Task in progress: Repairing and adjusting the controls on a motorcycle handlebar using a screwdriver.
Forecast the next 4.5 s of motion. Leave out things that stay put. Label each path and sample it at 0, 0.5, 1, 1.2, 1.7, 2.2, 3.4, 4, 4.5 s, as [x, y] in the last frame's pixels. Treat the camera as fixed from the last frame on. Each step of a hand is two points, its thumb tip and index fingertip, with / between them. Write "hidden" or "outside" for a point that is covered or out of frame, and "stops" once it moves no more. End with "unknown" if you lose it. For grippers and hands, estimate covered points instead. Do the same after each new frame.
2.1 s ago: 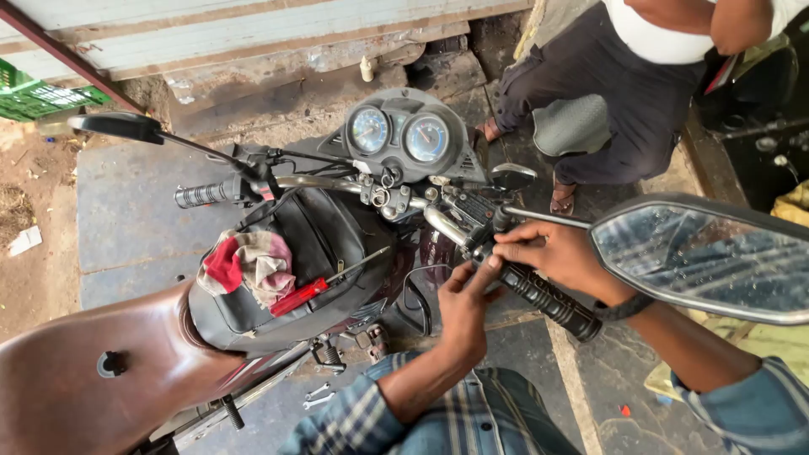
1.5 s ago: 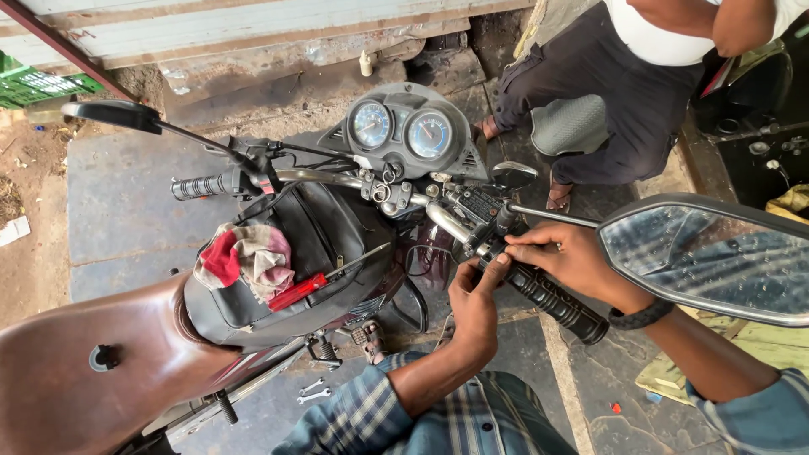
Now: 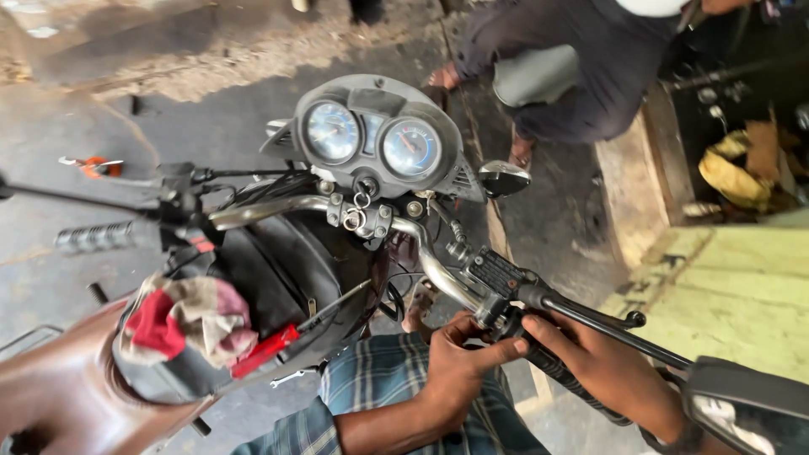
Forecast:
black switch housing cover: [513, 325] [520, 342] [518, 340] [514, 335] [514, 332] [514, 334] [521, 337] [516, 334] [513, 333]
black ribbed throttle grip: [569, 375] [560, 362] [554, 353] [549, 350] [547, 348] [551, 351] [568, 364] [565, 378] [561, 393]
left hand: [522, 347]/[510, 330] [523, 358]/[512, 343] [517, 356]/[507, 343] [507, 349]/[499, 345] [505, 341]/[497, 345] [501, 334]/[496, 337] [515, 331]/[515, 333] [502, 336]/[508, 333] [503, 338]/[498, 343]
right hand: [532, 323]/[524, 331] [536, 354]/[550, 327] [520, 373]/[535, 326] [514, 371]/[529, 324] [515, 370]/[529, 316] [512, 367]/[526, 325] [520, 367]/[531, 327] [509, 370]/[530, 328] [510, 373]/[528, 338]

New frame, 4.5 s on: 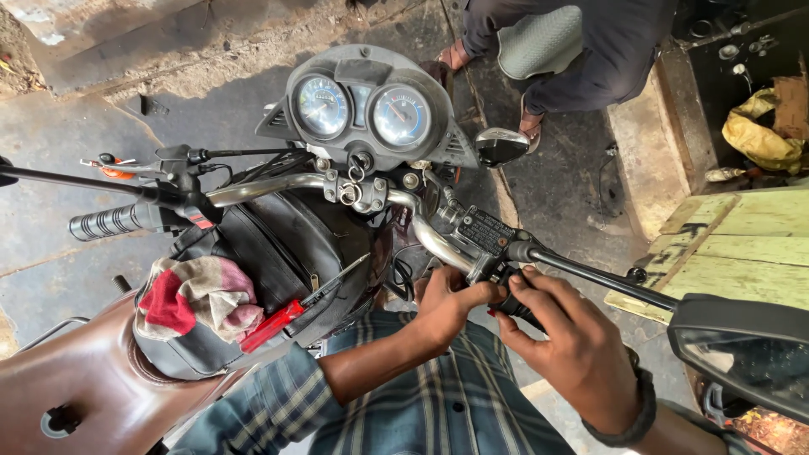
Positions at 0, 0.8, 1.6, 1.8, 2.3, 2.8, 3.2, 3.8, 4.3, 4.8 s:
black switch housing cover: [504, 284] [552, 338] [522, 287] [515, 288] [509, 291] [503, 286] [503, 284] [500, 284] stops
left hand: [496, 292]/[492, 298] [492, 312]/[494, 295] [491, 313]/[491, 299] [493, 317]/[489, 302] [492, 316]/[489, 303] [493, 299]/[484, 296] [497, 292]/[497, 294] [490, 278]/[493, 281] [481, 328]/[483, 295] [485, 316]/[492, 292]
right hand: [500, 320]/[516, 284] [601, 322]/[540, 319] [512, 312]/[546, 273] [504, 312]/[532, 270] [512, 324]/[537, 283] [496, 323]/[519, 281] [494, 318]/[516, 284] [489, 315]/[515, 275] [488, 322]/[510, 288] [494, 315]/[515, 280]

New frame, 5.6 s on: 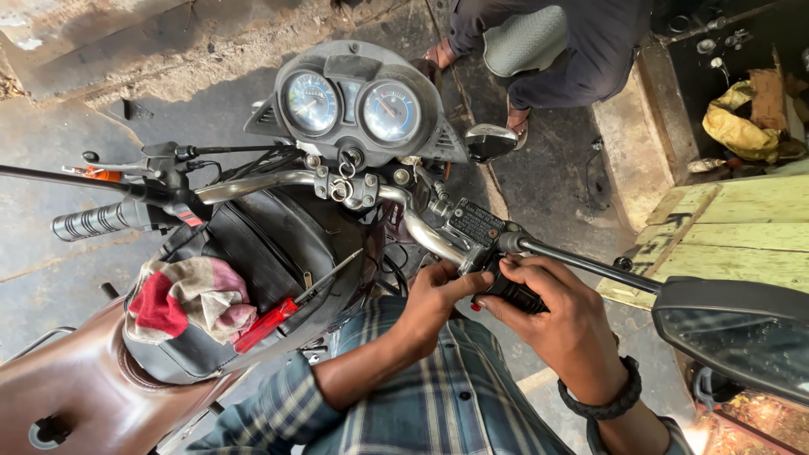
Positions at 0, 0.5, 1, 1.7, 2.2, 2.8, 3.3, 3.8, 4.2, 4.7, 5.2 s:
black switch housing cover: [490, 273] [496, 272] [495, 276] [501, 280] [496, 272] [503, 271] [512, 278] [497, 275] [497, 275] [495, 273] [503, 275]
switch housing half with red button: [478, 301] [480, 302] [483, 303] [485, 302] [487, 302] [491, 303] [498, 304] [484, 300] [481, 298] [479, 297] [486, 298]
black ribbed throttle grip: [522, 296] [522, 296] [522, 296] [522, 296] [522, 296] [522, 296] [522, 296] [551, 304] [567, 312] [535, 299] [545, 300]
left hand: [484, 278]/[485, 281] [480, 274]/[482, 276] [490, 266]/[493, 274] [490, 272]/[488, 267] [484, 246]/[487, 263] [493, 248]/[489, 276] [507, 270]/[495, 269] [488, 255]/[487, 268] [488, 260]/[484, 262] stops
right hand: [486, 304]/[506, 266] [497, 304]/[516, 265] [499, 302]/[515, 277] [495, 303]/[519, 278] [506, 301]/[519, 269] [510, 306]/[532, 279] [574, 328]/[564, 277] [549, 333]/[541, 305] [557, 326]/[535, 331] [537, 327]/[546, 281] [525, 339]/[531, 275]

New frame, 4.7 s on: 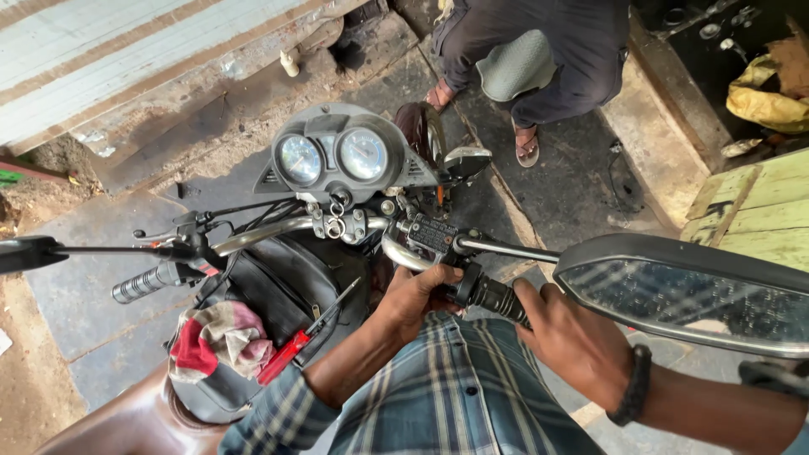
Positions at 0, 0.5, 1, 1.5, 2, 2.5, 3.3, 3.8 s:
black switch housing cover: [468, 283] [474, 283] [473, 283] [472, 283] [458, 277] [452, 280] [448, 289] [456, 297]
black ribbed throttle grip: [508, 303] [504, 308] [494, 307] [459, 298] [383, 277] [339, 280] [316, 226] [345, 232]
left hand: [455, 271]/[457, 269] [459, 271]/[458, 271] [462, 274]/[455, 275] [459, 276]/[452, 265] [460, 293]/[442, 267] [450, 290]/[431, 269] [472, 331]/[476, 302] [461, 336]/[465, 302]
right hand: [520, 332]/[526, 288] [505, 343]/[516, 285] [512, 340]/[517, 321] [472, 313]/[482, 258] [462, 309]/[473, 263] [449, 311]/[461, 268] [456, 316]/[463, 277] [470, 323]/[474, 281]

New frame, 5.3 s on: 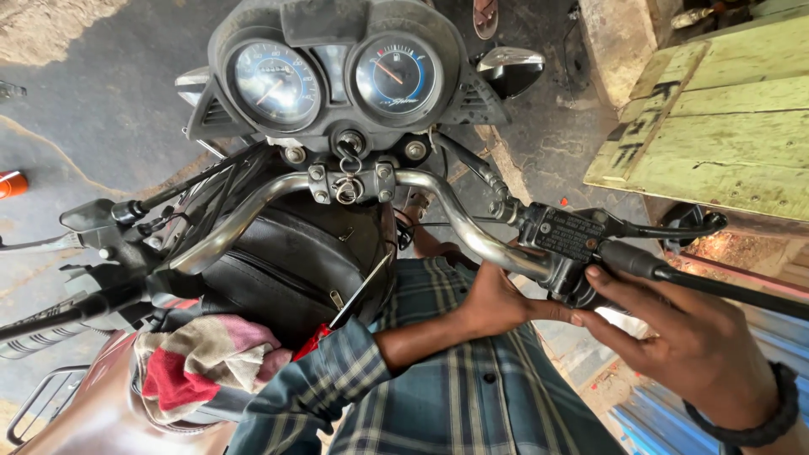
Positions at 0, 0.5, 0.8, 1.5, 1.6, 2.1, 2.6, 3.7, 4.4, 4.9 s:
black switch housing cover: [587, 286] [584, 286] [604, 290] [615, 315] [613, 312] [602, 305] [606, 312] [619, 286] [600, 278] [630, 313]
switch housing half with red button: hidden [560, 304] [570, 297] [589, 326] [588, 325] [579, 321] [582, 326] [597, 306] [584, 303] [609, 330]
black ribbed throttle grip: hidden [624, 297] [635, 282] [629, 279] [626, 274] [593, 260] [630, 275] [653, 270] [696, 311] [696, 311]
left hand: [574, 319]/[571, 265] [587, 283]/[566, 276] [582, 260]/[560, 252] [557, 253]/[549, 241] [558, 248]/[545, 238] [554, 253]/[509, 228] [559, 253]/[531, 235] [569, 230]/[523, 211] [534, 224]/[498, 214] [581, 246]/[537, 207]
right hand: [589, 322]/[597, 270] [591, 317]/[603, 272] [606, 311]/[628, 255] [638, 310]/[612, 308] [621, 320]/[633, 306] [601, 299]/[619, 235] [621, 292]/[582, 275] [680, 289]/[607, 287] outside [567, 437]/[619, 411]

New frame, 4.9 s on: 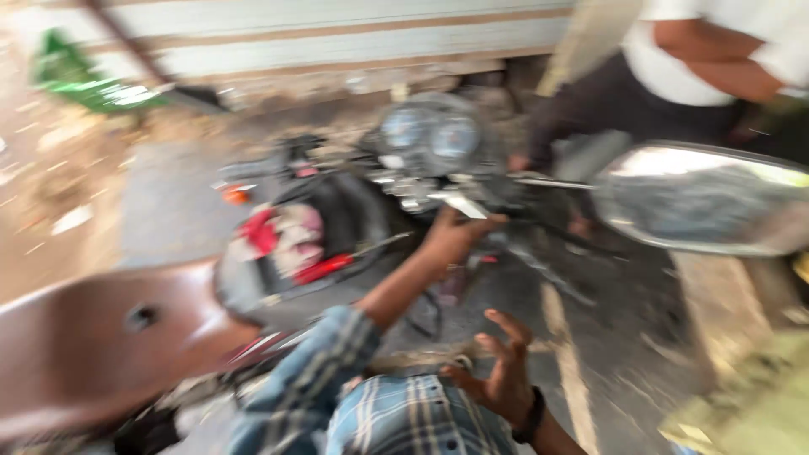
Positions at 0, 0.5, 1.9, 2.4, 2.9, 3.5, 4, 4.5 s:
red, pink and beige rag: [278, 238] [264, 241] [307, 214] stops
small black plastic housing piece: [142, 316] [142, 316] [199, 317] [318, 347] [462, 383] [471, 382] [468, 369] [478, 361]
left hand: [497, 220]/[489, 211] [289, 249]/[282, 230] [221, 315]/[215, 293] [405, 377]/[427, 354] [461, 393]/[474, 357] [474, 398]/[474, 354] [483, 406]/[476, 344] [488, 395]/[486, 340]
right hand: [444, 370]/[482, 332] [360, 323]/[371, 299] [457, 330]/[433, 334] [440, 345]/[410, 349] [480, 353]/[464, 364] [481, 342]/[473, 361] [481, 354]/[468, 345] [480, 369]/[471, 388]

